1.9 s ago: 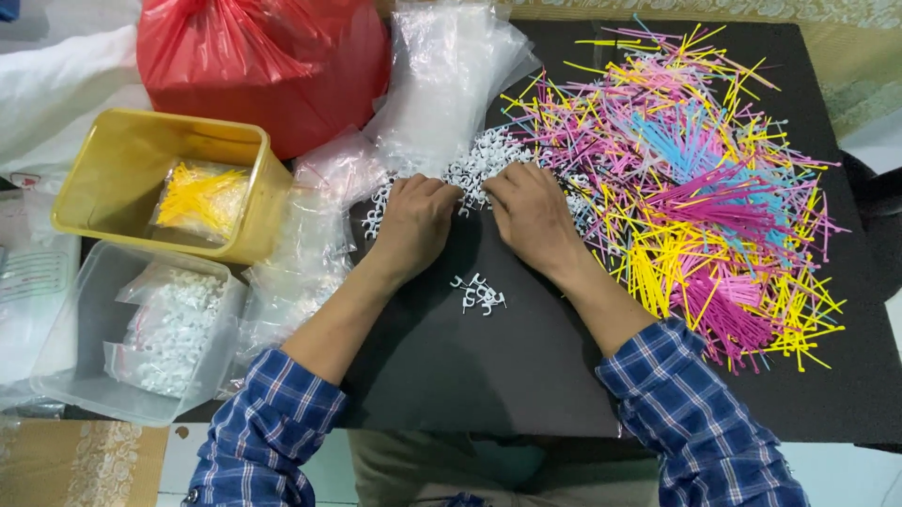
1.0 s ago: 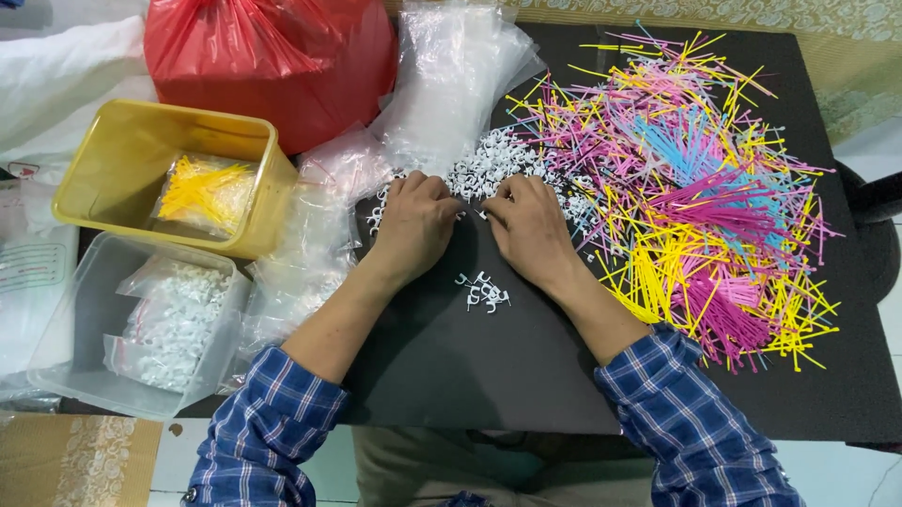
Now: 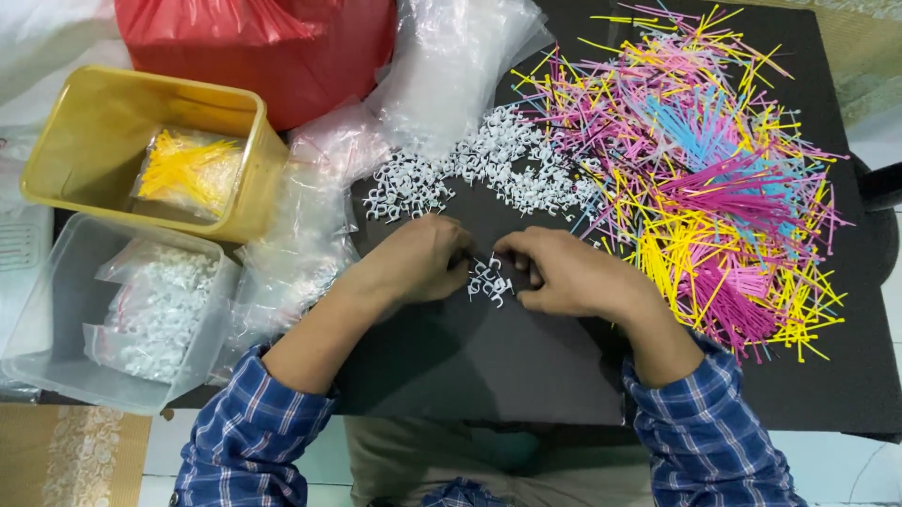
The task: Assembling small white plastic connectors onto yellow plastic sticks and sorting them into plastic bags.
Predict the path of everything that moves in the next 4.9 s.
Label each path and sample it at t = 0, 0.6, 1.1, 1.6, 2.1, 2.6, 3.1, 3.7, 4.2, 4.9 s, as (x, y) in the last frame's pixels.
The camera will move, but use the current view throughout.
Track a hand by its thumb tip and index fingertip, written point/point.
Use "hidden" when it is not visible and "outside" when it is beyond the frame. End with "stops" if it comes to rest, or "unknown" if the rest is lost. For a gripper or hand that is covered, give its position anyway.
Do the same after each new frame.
left hand: (464, 266)/(464, 267) (460, 188)/(475, 162) (465, 183)/(472, 177) (494, 254)/(495, 243) (502, 268)/(496, 246) (494, 259)/(487, 238) (484, 247)/(482, 231) (483, 250)/(501, 243) (480, 247)/(496, 241) (476, 270)/(487, 251)
right hand: (523, 295)/(501, 252) (509, 198)/(511, 160) (513, 175)/(502, 171) (509, 197)/(507, 159) (506, 190)/(502, 165) (506, 187)/(499, 178) (517, 205)/(505, 195) (540, 218)/(533, 209) (549, 227)/(543, 215) (520, 265)/(515, 259)

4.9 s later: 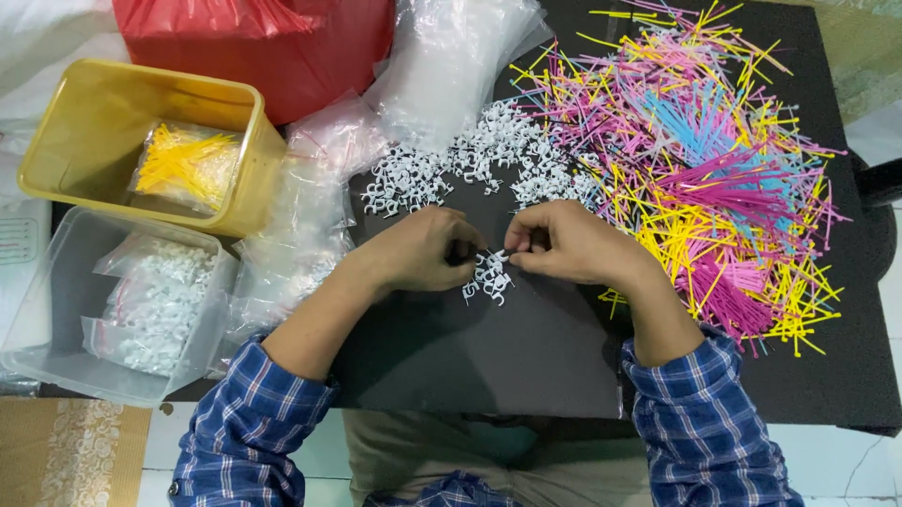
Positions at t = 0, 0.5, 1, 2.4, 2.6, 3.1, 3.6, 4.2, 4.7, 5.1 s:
left hand: (472, 264)/(484, 245) (462, 290)/(476, 254) (472, 269)/(477, 237) (443, 209)/(461, 196) (459, 232)/(474, 228) (472, 277)/(476, 245) (479, 258)/(477, 232) (480, 259)/(482, 232) (477, 259)/(481, 234) (425, 202)/(425, 182)
right hand: (516, 259)/(511, 254) (508, 286)/(503, 265) (554, 199)/(545, 170) (507, 214)/(499, 207) (504, 215)/(496, 210) (512, 313)/(492, 237) (580, 194)/(572, 167) (548, 205)/(546, 194) (542, 189)/(546, 165) (522, 189)/(524, 171)

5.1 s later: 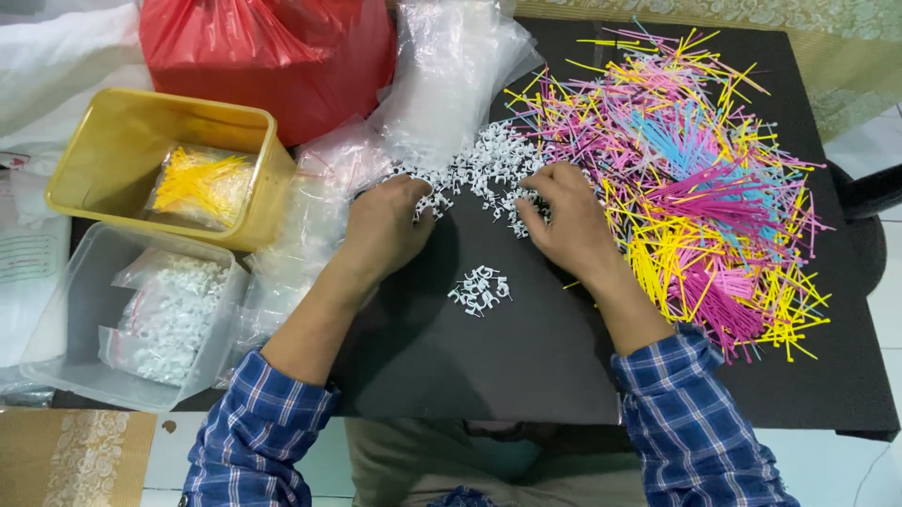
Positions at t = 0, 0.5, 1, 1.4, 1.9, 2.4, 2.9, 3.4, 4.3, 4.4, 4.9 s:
left hand: (427, 216)/(427, 197) (410, 212)/(418, 197) (416, 215)/(422, 202) (456, 260)/(470, 245) (459, 261)/(466, 247) (457, 302)/(470, 258) (466, 306)/(476, 270) (454, 234)/(466, 215) (495, 182)/(502, 174) (495, 182)/(501, 176) (477, 185)/(482, 174)
right hand: (518, 203)/(520, 186) (439, 187)/(445, 172) (462, 176)/(456, 173) (483, 257)/(476, 258) (485, 257)/(479, 262) (519, 302)/(506, 257) (495, 299)/(490, 287) (525, 225)/(527, 203) (541, 201)/(537, 190) (540, 202)/(536, 191) (539, 198)/(531, 194)

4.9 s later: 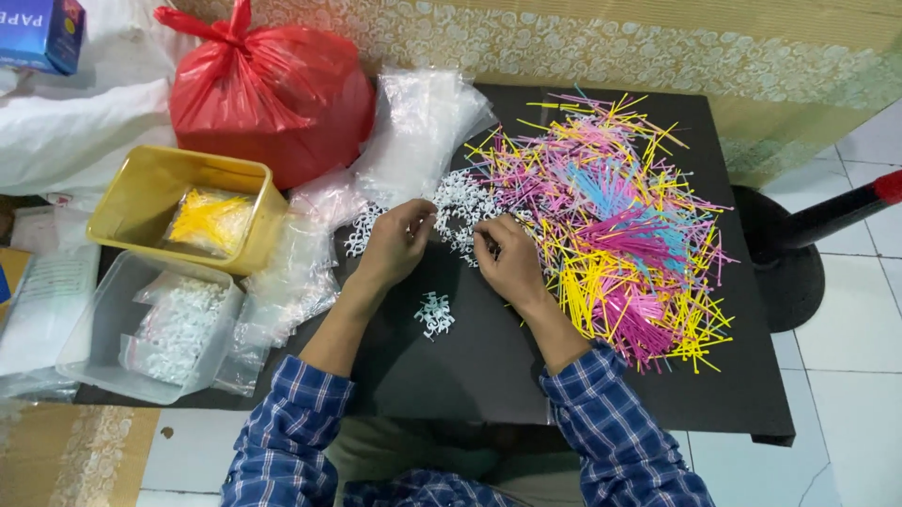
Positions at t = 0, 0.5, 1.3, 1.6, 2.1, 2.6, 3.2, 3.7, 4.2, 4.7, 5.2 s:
left hand: (431, 221)/(435, 213) (424, 267)/(431, 261) (412, 325)/(422, 287) (416, 323)/(419, 291) (420, 256)/(424, 243) (436, 257)/(442, 249) (419, 240)/(427, 230) (430, 216)/(438, 199) (454, 196)/(460, 191) (433, 209)/(437, 208) (420, 331)/(418, 291)
right hand: (478, 233)/(472, 229) (453, 249)/(450, 247) (436, 328)/(436, 289) (437, 327)/(434, 291) (451, 267)/(449, 255) (467, 258)/(463, 254) (434, 286)/(425, 269) (424, 293)/(428, 276) (429, 292)/(432, 274) (445, 267)/(444, 262) (437, 329)/(436, 272)

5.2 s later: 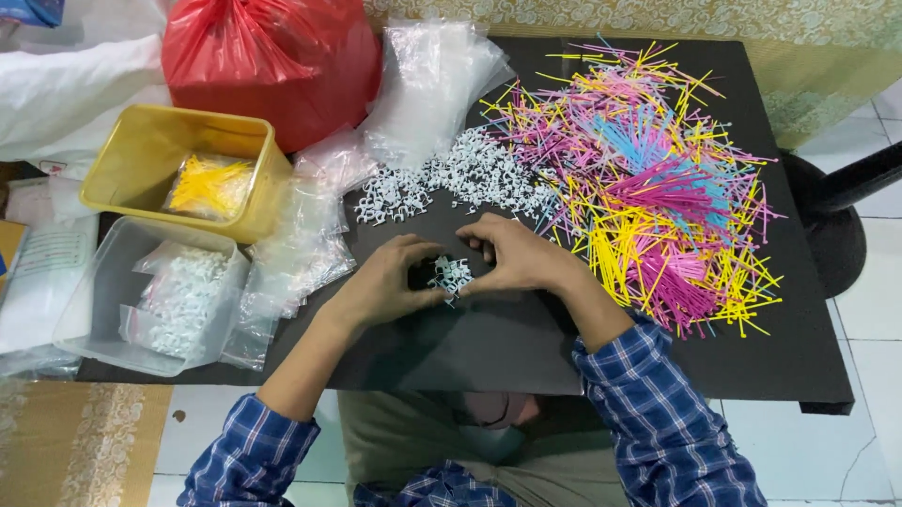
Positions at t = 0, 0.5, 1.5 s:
left hand: (446, 294)/(442, 252) (453, 300)/(442, 255) (413, 181)/(407, 195)
right hand: (464, 291)/(460, 233) (464, 283)/(459, 245) (472, 226)/(470, 215)

